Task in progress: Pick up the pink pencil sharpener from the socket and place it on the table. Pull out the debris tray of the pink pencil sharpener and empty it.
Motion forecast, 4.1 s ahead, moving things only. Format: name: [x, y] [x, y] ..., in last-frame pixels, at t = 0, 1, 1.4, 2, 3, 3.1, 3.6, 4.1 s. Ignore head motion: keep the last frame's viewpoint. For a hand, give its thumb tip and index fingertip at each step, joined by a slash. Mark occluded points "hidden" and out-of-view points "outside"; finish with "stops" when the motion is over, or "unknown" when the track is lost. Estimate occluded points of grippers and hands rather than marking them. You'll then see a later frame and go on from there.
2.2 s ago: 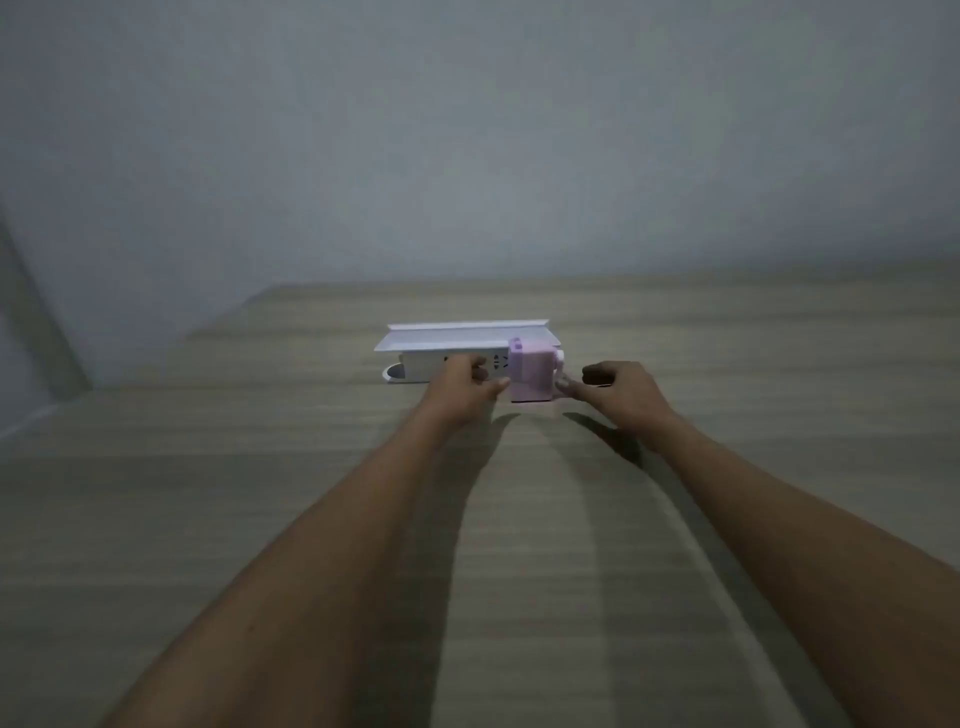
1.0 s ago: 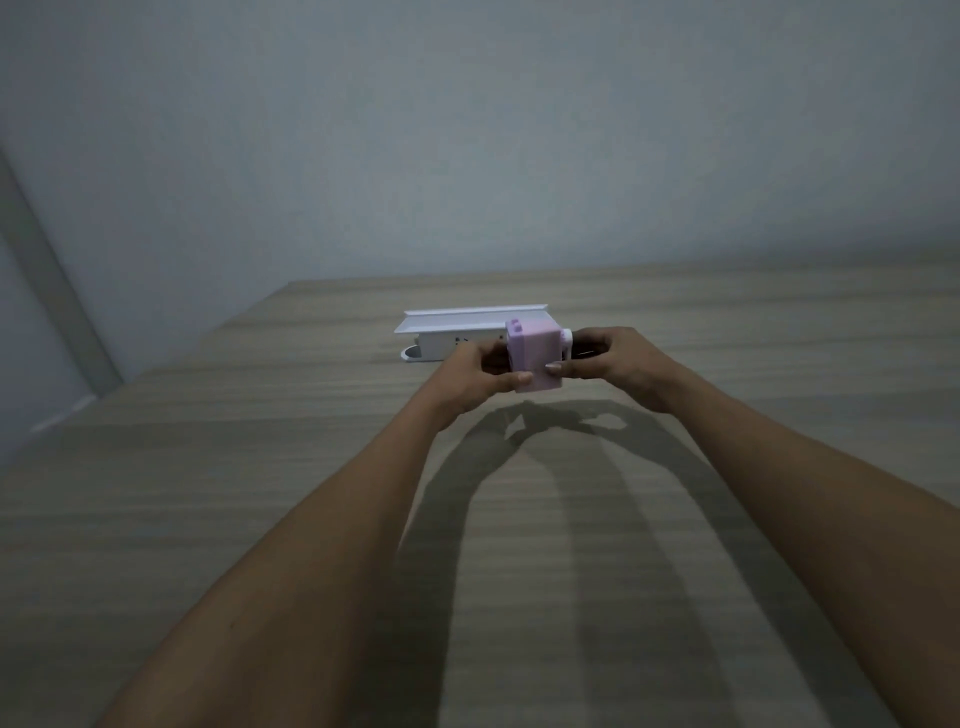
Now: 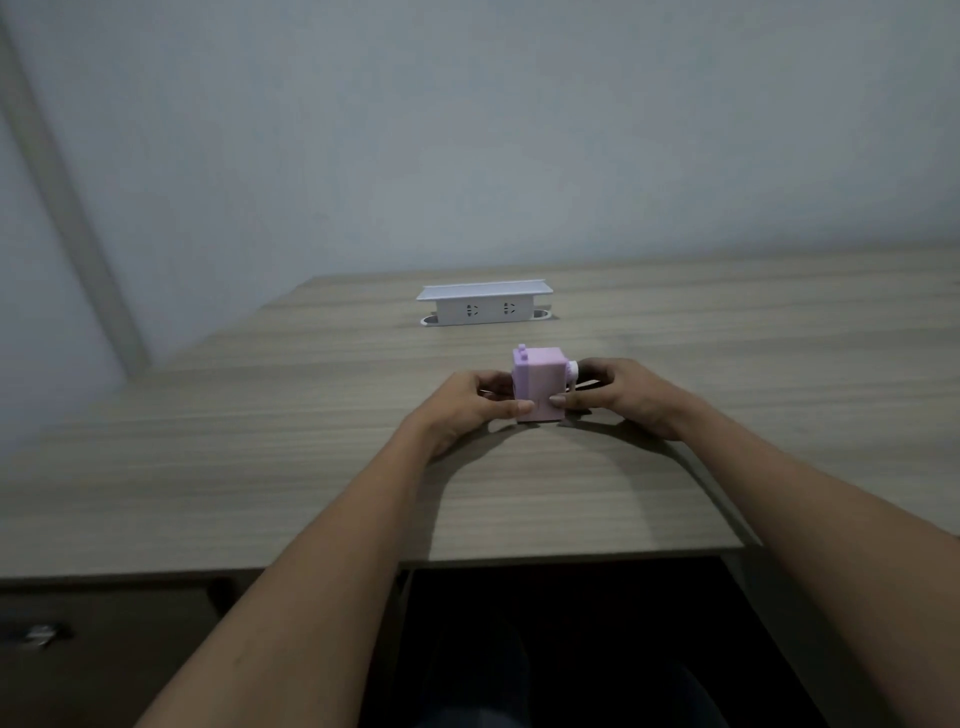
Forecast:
pink debris tray: hidden [502, 406] [458, 394] [537, 292] outside outside outside outside
left hand: [526, 411]/[527, 393] [494, 418]/[499, 400] [447, 403]/[450, 388] [522, 304]/[521, 289] outside outside outside outside
right hand: [559, 403]/[555, 385] [555, 405]/[551, 387] [557, 403]/[555, 378] [583, 297]/[584, 273] outside outside outside outside

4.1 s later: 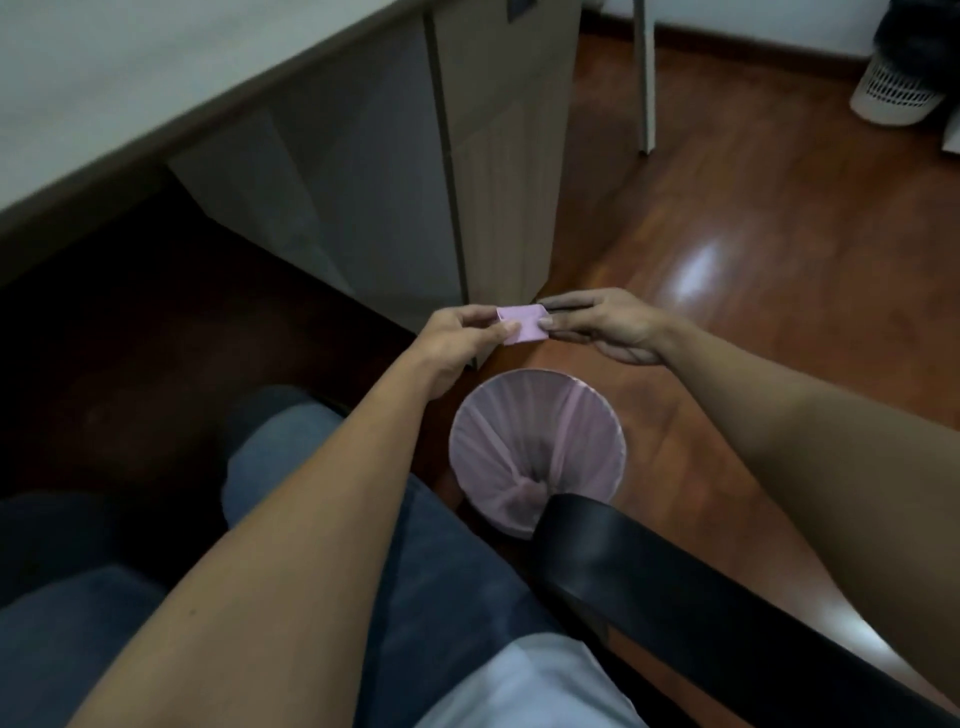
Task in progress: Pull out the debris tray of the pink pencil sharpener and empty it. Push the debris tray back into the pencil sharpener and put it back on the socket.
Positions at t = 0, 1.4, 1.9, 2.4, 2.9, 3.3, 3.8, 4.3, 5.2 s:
pink debris tray: [522, 323] [528, 347] [507, 232] outside outside hidden outside outside hidden
left hand: [514, 330]/[500, 321] [522, 321]/[514, 354] [495, 262]/[483, 229] outside outside unknown
right hand: [545, 328]/[536, 313] [543, 332]/[544, 342] [533, 260]/[524, 220] [471, 4]/outside outside unknown

